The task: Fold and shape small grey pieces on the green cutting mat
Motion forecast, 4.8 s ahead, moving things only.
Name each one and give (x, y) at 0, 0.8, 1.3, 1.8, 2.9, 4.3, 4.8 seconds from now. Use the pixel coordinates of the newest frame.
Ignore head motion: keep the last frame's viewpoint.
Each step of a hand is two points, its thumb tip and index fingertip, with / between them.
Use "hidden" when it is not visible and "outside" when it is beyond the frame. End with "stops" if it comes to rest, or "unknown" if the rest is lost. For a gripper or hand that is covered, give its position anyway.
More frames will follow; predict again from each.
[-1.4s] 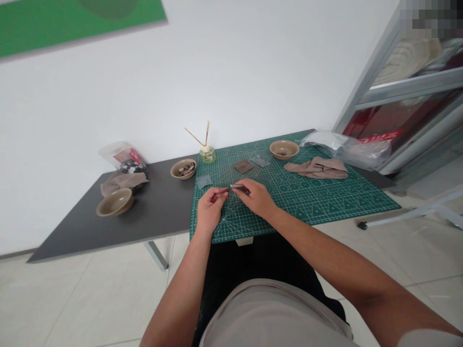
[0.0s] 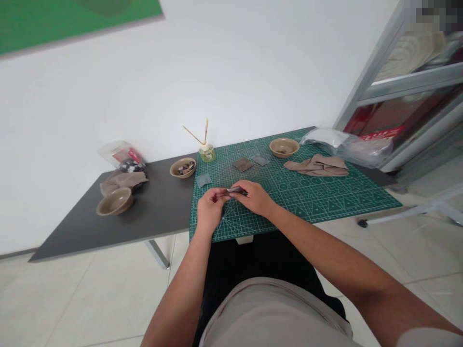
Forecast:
left hand: (228, 197)/(227, 192) (228, 196)/(226, 191) (228, 197)/(228, 192) (228, 196)/(228, 191) (221, 190)/(216, 188) (228, 198)/(232, 193) (229, 199)/(229, 192)
right hand: (231, 195)/(230, 193) (232, 193)/(230, 193) (232, 194)/(229, 193) (231, 194)/(229, 194) (229, 185)/(229, 174) (232, 198)/(233, 198) (233, 198)/(236, 198)

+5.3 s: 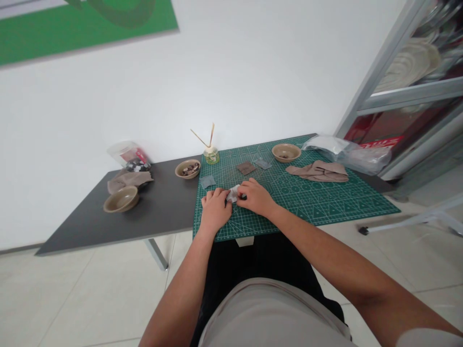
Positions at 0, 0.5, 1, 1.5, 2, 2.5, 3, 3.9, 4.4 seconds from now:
right hand: (236, 199)/(239, 200) (237, 198)/(240, 198) (238, 194)/(241, 195) (237, 196)/(239, 197) (230, 199)/(231, 201) (229, 200)/(230, 201) stops

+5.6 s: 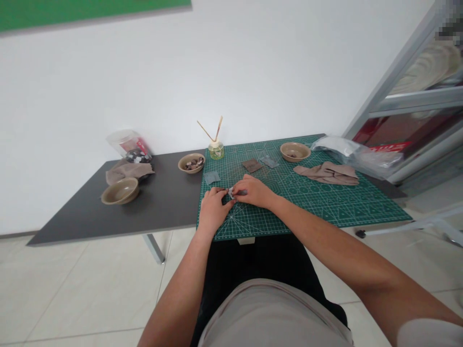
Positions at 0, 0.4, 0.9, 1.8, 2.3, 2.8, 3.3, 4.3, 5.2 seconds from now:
small grey square sheet: (231, 194) (231, 194) (231, 193) (232, 195) (233, 194) (234, 194) (238, 190) (239, 185) (230, 165)
left hand: (233, 200)/(230, 192) (233, 200)/(230, 192) (232, 200)/(230, 193) (233, 200)/(230, 193) (233, 200)/(230, 194) (233, 200)/(230, 194) (232, 199)/(229, 191) (219, 184)/(219, 173) (213, 189)/(216, 183)
right hand: (234, 197)/(234, 198) (234, 199)/(233, 200) (234, 198)/(235, 199) (233, 195)/(234, 196) (234, 193)/(235, 193) (236, 191)/(238, 193) (243, 181)/(241, 176) (238, 187)/(244, 190) (233, 167)/(233, 168)

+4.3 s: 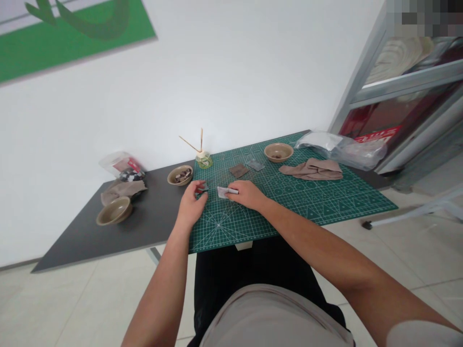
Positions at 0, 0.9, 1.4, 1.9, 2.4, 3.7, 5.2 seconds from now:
small grey square sheet: (225, 193) (216, 174) (214, 178) (212, 175) (217, 177) stops
small grey square sheet: (203, 186) (203, 186) (203, 186) (200, 185) (211, 197) (228, 198) (233, 184)
left hand: (206, 194)/(206, 183) (202, 199)/(206, 193) (204, 200)/(207, 194) (200, 200)/(201, 190) (201, 200)/(201, 199) (223, 202)/(225, 202) (223, 196)/(222, 191)
right hand: (225, 194)/(231, 197) (219, 176)/(220, 176) (214, 182)/(218, 177) (205, 180)/(215, 172) (214, 195)/(218, 198) (224, 199)/(225, 189) (232, 188)/(233, 187)

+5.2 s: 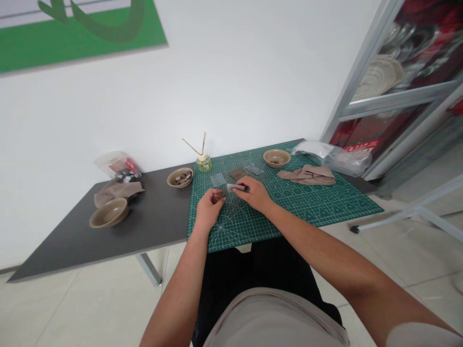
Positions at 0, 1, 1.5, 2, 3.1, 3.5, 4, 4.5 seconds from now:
small grey square sheet: (234, 187) (231, 190) (221, 195) (223, 197) (219, 196) stops
left hand: (224, 198)/(223, 193) (226, 198)/(224, 197) (222, 199)/(220, 200) (223, 199)/(221, 199) (220, 200)/(219, 200) (220, 198)/(217, 199) stops
right hand: (233, 190)/(234, 190) (233, 191)/(228, 188) (225, 201)/(216, 193) stops

